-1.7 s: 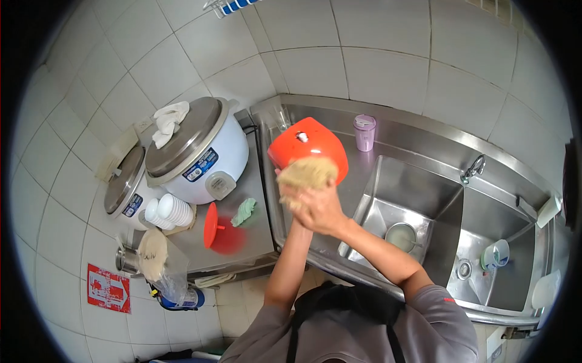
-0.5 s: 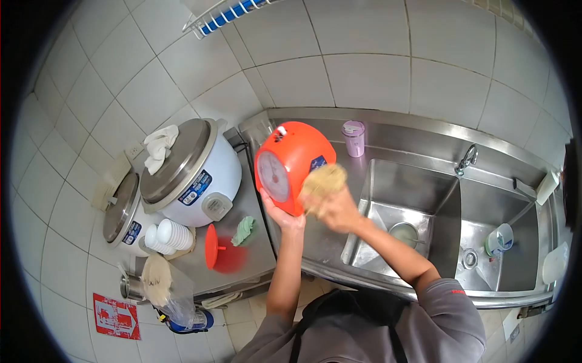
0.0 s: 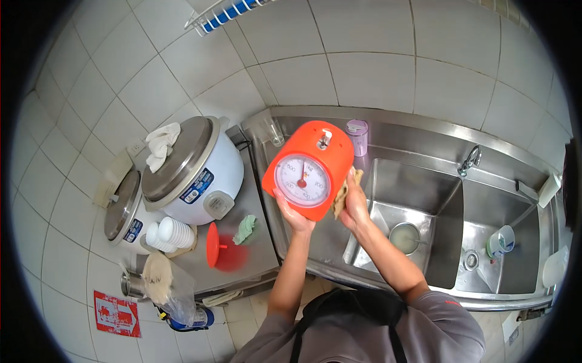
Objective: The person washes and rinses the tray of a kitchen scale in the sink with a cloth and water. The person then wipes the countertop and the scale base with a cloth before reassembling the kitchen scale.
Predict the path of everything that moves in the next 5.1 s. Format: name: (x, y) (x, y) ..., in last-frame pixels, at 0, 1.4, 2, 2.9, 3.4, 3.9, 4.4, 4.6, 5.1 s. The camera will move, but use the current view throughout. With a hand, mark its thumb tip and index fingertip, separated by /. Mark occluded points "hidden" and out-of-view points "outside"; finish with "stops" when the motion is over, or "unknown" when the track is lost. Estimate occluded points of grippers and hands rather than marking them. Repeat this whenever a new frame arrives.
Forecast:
orange kitchen scale base: (310, 170) (309, 172) (302, 172) (343, 206) (354, 202) (307, 210) (297, 187) (347, 194) (358, 212)
tan cleaning cloth: (346, 191) (338, 201) (347, 149) (389, 201) (384, 229) (374, 202) (343, 217) (357, 205) (390, 173)
left hand: (274, 189)/(285, 168) (274, 197)/(286, 179) (268, 191)/(280, 173) (301, 206)/(328, 193) (311, 234)/(316, 203) (289, 219)/(304, 198) (287, 208)/(299, 191) (289, 208)/(303, 188) (316, 227)/(336, 212)
right hand: (350, 170)/(337, 166) (330, 228)/(320, 210) (347, 121)/(339, 109) (394, 185)/(379, 173) (379, 202)/(367, 196) (360, 204)/(362, 182) (358, 201)/(344, 193) (387, 184)/(365, 174) (406, 167)/(391, 163)

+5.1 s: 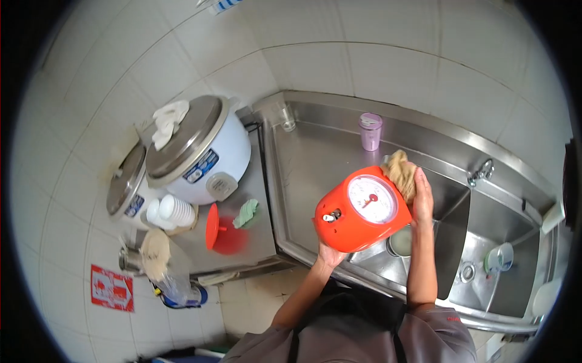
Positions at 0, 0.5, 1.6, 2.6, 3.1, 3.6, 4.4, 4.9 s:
orange kitchen scale base: (362, 211) (278, 254) hidden hidden hidden hidden hidden hidden
tan cleaning cloth: (400, 175) (322, 205) (307, 194) (315, 177) (338, 146) (359, 173) (321, 239) hidden
left hand: (317, 220)/(340, 207) (251, 267)/(267, 248) unknown
right hand: (417, 172)/(402, 165) (320, 175)/(313, 182) (285, 201)/(282, 188) (294, 177)/(294, 165) (323, 135)/(335, 127) (345, 165)/(355, 154) (308, 241)/(303, 235) (213, 220)/(216, 212)

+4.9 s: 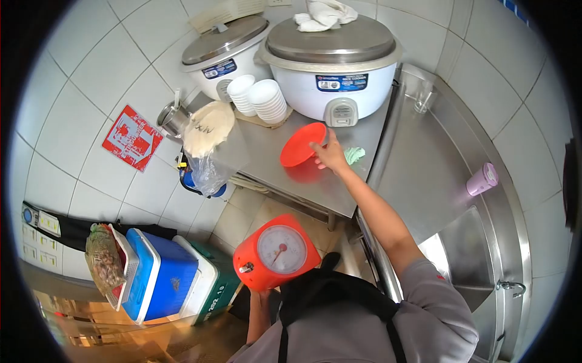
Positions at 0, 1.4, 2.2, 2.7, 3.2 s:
round orange scale tray: (303, 145) (469, 349) hidden outside outside
right hand: (319, 143)/(324, 136) outside unknown

